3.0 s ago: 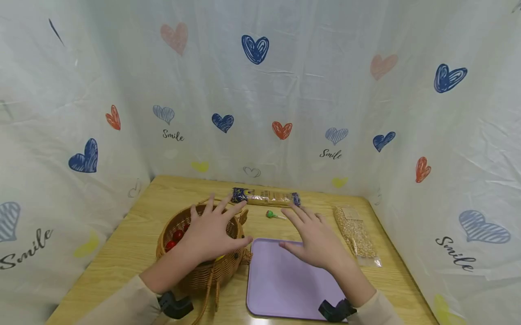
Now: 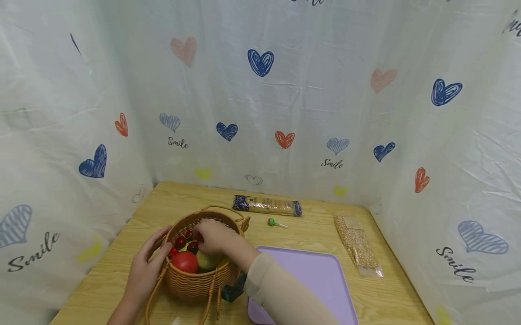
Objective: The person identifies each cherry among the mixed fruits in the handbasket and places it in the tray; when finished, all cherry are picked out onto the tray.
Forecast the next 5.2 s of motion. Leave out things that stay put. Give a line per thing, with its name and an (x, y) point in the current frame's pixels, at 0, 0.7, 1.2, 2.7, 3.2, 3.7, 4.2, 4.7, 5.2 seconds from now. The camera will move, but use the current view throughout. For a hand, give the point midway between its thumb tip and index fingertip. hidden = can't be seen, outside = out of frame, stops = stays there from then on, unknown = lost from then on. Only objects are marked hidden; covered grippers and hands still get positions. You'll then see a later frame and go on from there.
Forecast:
red cherry: hidden (203, 227) (214, 230) (272, 253) (270, 261) stops
right hand: (193, 245) (194, 233) (207, 236) (267, 257) (267, 266) (267, 266) (267, 256) (254, 237) (223, 228)

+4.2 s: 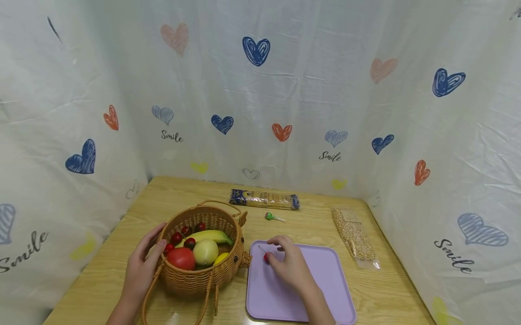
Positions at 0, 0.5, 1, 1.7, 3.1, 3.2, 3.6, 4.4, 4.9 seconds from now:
dark red cherry: (190, 243) (190, 243) (190, 243) (190, 243) (190, 242) (190, 242) (192, 240) (208, 233) (242, 228)
right hand: (265, 252) (251, 233) (219, 225) (190, 235) (182, 252) (182, 251) (183, 247) (199, 238) (232, 233)

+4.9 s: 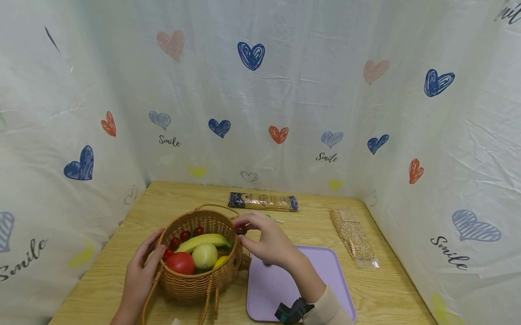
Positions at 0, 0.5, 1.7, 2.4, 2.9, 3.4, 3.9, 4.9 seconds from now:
dark red cherry: (240, 230) (273, 236) (295, 259) stops
right hand: (231, 235) (267, 240) (290, 265) (290, 259) (278, 244) (245, 229) (196, 237) (161, 251)

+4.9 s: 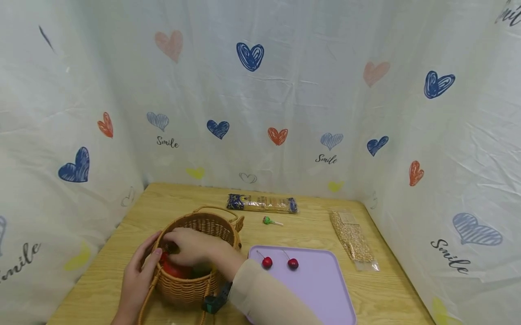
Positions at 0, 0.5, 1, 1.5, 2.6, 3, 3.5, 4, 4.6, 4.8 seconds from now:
red cherry: (172, 246) hidden hidden hidden (201, 232) (224, 230) (265, 237) (303, 251) (317, 264) (317, 265)
right hand: (158, 254) (159, 250) (173, 251) (177, 254) (189, 239) (215, 237) (258, 241) (298, 253) (313, 267) (313, 268)

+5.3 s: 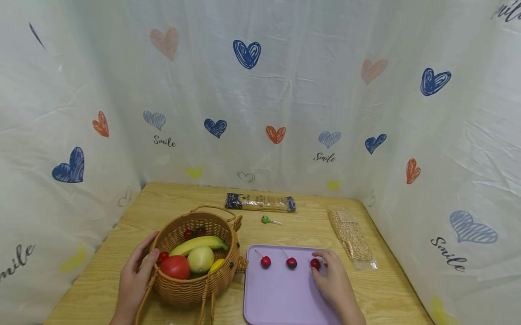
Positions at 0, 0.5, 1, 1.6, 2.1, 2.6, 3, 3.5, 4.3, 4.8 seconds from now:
bright red cherry: (163, 256) (163, 256) (163, 256) (163, 256) (163, 256) (163, 256) (163, 256) (163, 257) (164, 253) (178, 248)
right hand: (311, 265) (295, 249) (265, 237) (226, 231) (187, 241) (162, 251) (158, 255) (150, 264) (156, 258) (170, 254)

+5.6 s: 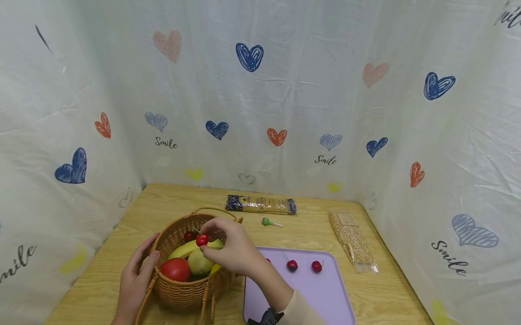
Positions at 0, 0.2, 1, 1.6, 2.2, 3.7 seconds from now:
bright red cherry: (202, 240) (211, 241) (259, 261) (272, 288) (269, 297) (265, 295)
right hand: (196, 244) (205, 246) (253, 264) (266, 293) (262, 301) (240, 252)

